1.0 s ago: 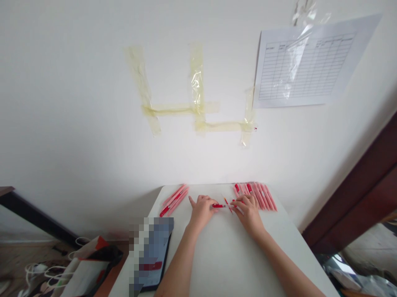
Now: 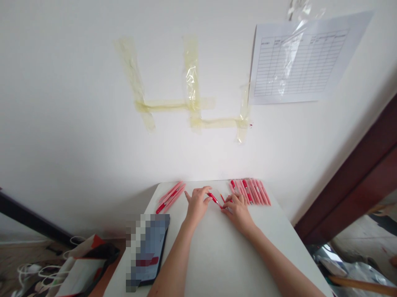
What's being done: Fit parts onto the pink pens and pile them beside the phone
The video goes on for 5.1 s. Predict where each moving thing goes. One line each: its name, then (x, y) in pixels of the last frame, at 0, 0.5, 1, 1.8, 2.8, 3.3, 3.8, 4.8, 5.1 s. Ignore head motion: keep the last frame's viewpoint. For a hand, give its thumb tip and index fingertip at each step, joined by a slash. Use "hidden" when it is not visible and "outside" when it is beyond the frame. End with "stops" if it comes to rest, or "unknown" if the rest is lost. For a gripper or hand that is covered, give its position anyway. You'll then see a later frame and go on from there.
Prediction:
clear pen barrel with red grip: (212, 197) (212, 197) (210, 196) (210, 196) (204, 197) (206, 201) (204, 199) (201, 196) (201, 197)
left hand: (210, 198)/(212, 190) (209, 196)/(209, 196) (207, 194)/(207, 194) (207, 194)/(207, 194) (200, 194)/(203, 193) (202, 196)/(203, 197) (205, 200)/(202, 202) (204, 195)/(201, 198) (205, 195)/(202, 197)

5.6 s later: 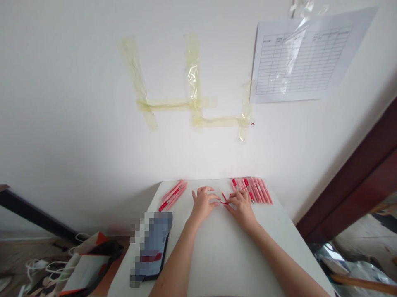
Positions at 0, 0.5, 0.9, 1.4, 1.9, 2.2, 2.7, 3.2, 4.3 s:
left hand: (219, 205)/(220, 201) (219, 203)/(220, 203) (210, 201)/(213, 202) (210, 201)/(214, 200) (211, 201)/(212, 199) (211, 201)/(212, 200) (211, 200)/(212, 198) (214, 199)/(216, 196) (225, 203)/(227, 198)
right hand: (226, 204)/(227, 203) (225, 205)/(225, 204) (224, 205)/(226, 205) (223, 203)/(226, 205) (219, 202)/(223, 202) (219, 202)/(223, 202) (229, 196)/(230, 196) (232, 200)/(232, 200) (231, 200)/(230, 202)

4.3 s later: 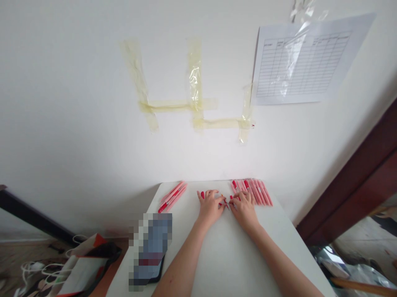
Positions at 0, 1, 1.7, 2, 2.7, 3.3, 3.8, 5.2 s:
left hand: (225, 205)/(227, 200) (224, 206)/(227, 202) (224, 207)/(227, 203) (225, 207)/(227, 203) (225, 207)/(227, 203) (225, 207)/(227, 204) (225, 207)/(227, 204) (223, 205)/(226, 208)

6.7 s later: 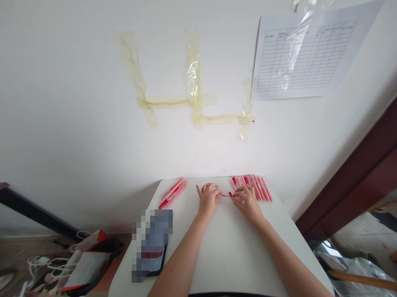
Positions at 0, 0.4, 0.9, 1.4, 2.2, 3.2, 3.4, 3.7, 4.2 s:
thin red ink refill: (224, 196) (225, 196) (222, 192) (206, 185) (213, 191) (220, 196) stops
left hand: (219, 196)/(222, 196) (220, 196)/(223, 197) (217, 194)/(219, 193) (202, 187)/(204, 186) (209, 192)/(211, 193) (216, 197)/(218, 197) (216, 196)/(218, 192) (210, 193)/(211, 188) (214, 195)/(216, 195)

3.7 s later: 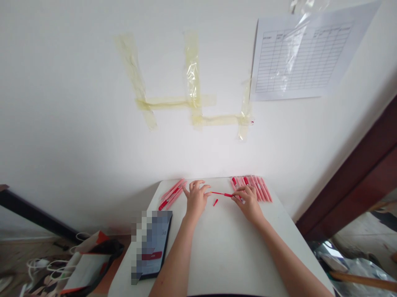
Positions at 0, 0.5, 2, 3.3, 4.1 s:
thin red ink refill: (218, 193) (219, 195) (222, 196) (227, 191) (226, 190)
left hand: (210, 194)/(211, 189) (214, 196)/(216, 196) (215, 196)/(218, 195) (218, 204)/(215, 204) (217, 202)/(217, 203)
right hand: (233, 197)/(233, 196) (232, 199)/(231, 197) (234, 196)/(233, 196) (234, 201)/(238, 202) (232, 200)/(233, 197)

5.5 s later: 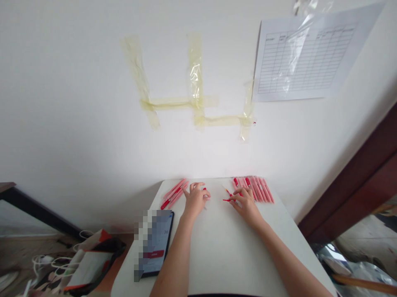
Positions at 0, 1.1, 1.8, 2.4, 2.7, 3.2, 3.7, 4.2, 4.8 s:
left hand: (208, 199)/(210, 199) (214, 203)/(215, 204) (219, 201)/(219, 202) (221, 201)/(220, 202) (223, 203)/(222, 203) (224, 202)/(225, 202) (225, 204)/(224, 201) (204, 195)/(208, 194) (206, 200)/(209, 199)

